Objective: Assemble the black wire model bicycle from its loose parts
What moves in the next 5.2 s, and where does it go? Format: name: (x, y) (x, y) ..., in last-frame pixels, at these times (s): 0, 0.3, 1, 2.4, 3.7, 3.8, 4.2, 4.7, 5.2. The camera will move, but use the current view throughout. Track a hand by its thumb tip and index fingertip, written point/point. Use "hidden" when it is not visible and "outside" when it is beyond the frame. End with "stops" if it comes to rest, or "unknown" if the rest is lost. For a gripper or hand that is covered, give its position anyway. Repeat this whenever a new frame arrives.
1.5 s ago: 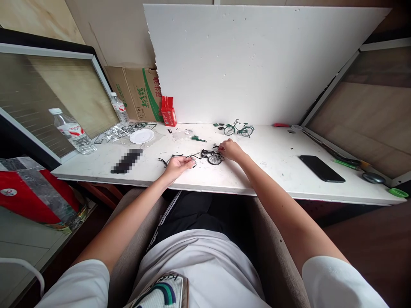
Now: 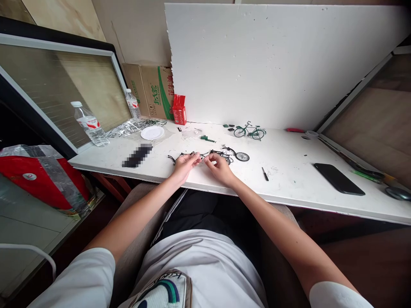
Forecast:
left hand: (200, 154)/(199, 156) (201, 155)/(200, 157) (198, 153)/(199, 156) (205, 164)/(205, 159) (204, 163)/(206, 160) stops

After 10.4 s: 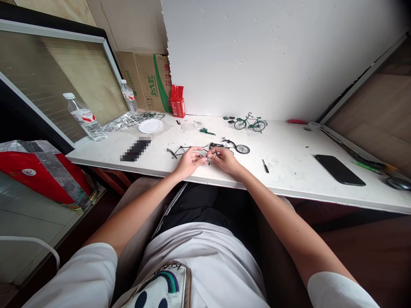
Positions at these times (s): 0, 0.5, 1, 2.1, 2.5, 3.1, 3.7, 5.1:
small black screwdriver: (265, 167) (265, 167) (265, 167) (265, 167) (265, 167) hidden hidden (214, 150)
right hand: (207, 154)/(208, 158) (208, 155)/(208, 158) (208, 155)/(208, 158) (207, 156)/(207, 160) (207, 157)/(207, 161) (220, 147)/(222, 144) unknown

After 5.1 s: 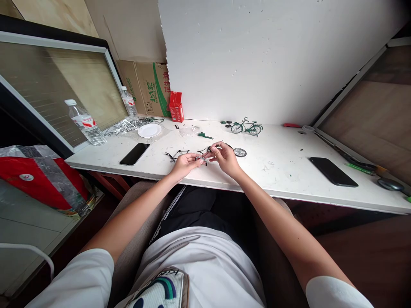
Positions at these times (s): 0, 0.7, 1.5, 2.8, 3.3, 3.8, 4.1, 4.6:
right hand: (212, 146)/(212, 150) (212, 148)/(211, 150) (211, 150)/(207, 142) (211, 149)/(208, 145) (212, 148)/(208, 145) (212, 148)/(211, 147) (212, 149)/(209, 145) (211, 150)/(212, 149)

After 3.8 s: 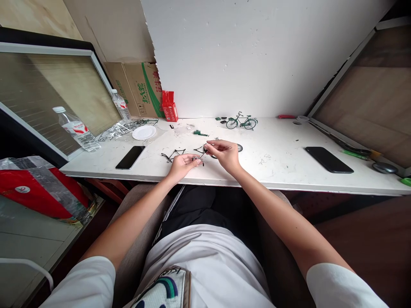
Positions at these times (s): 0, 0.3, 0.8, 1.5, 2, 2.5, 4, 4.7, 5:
small pedal and crank assembly: (199, 159) (199, 159) (199, 160) (196, 158) (191, 159) stops
small black screwdriver: (207, 151) (207, 151) (207, 151) (205, 151) (205, 154) (201, 155) stops
left hand: (202, 161)/(200, 157) (202, 160)/(199, 157) (202, 161)/(200, 158) (200, 160)/(198, 156) (194, 158)/(197, 154) (189, 156)/(193, 153) stops
right hand: (206, 146)/(206, 144) (207, 147)/(204, 142) (205, 147)/(207, 147) (205, 148)/(206, 148) (205, 153)/(207, 152) (202, 155)/(200, 158) (199, 159)/(198, 161) (198, 155)/(199, 165) (199, 158)/(200, 159)

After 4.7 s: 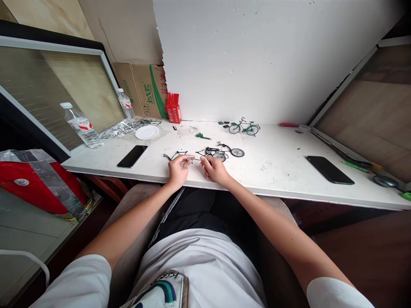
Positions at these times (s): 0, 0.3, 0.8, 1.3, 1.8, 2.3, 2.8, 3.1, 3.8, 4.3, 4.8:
small pedal and crank assembly: (189, 161) (189, 161) (189, 162) (190, 161) (190, 161) (190, 162) (191, 158) (194, 157) (197, 157) (200, 157) (190, 158)
small black screwdriver: (201, 159) (201, 159) (200, 161) (201, 160) (201, 161) (201, 162) (211, 153) stops
left hand: (190, 160)/(194, 157) (190, 159)/(194, 156) (190, 161)/(194, 156) (190, 161)/(195, 156) (191, 162)/(195, 158) (189, 163)/(195, 158) (194, 156)/(189, 149) (198, 158)/(194, 152) (196, 155)/(195, 153) (197, 156)/(197, 153) (191, 150)/(190, 152)
right hand: (201, 157)/(201, 167) (201, 161)/(202, 162) (200, 161)/(204, 166) (199, 159)/(203, 162) (201, 164)/(203, 165) (199, 158)/(203, 167) (206, 150)/(211, 159) (199, 159)/(211, 159) (201, 158)/(215, 157) (204, 156)/(214, 158) (215, 146)/(212, 155)

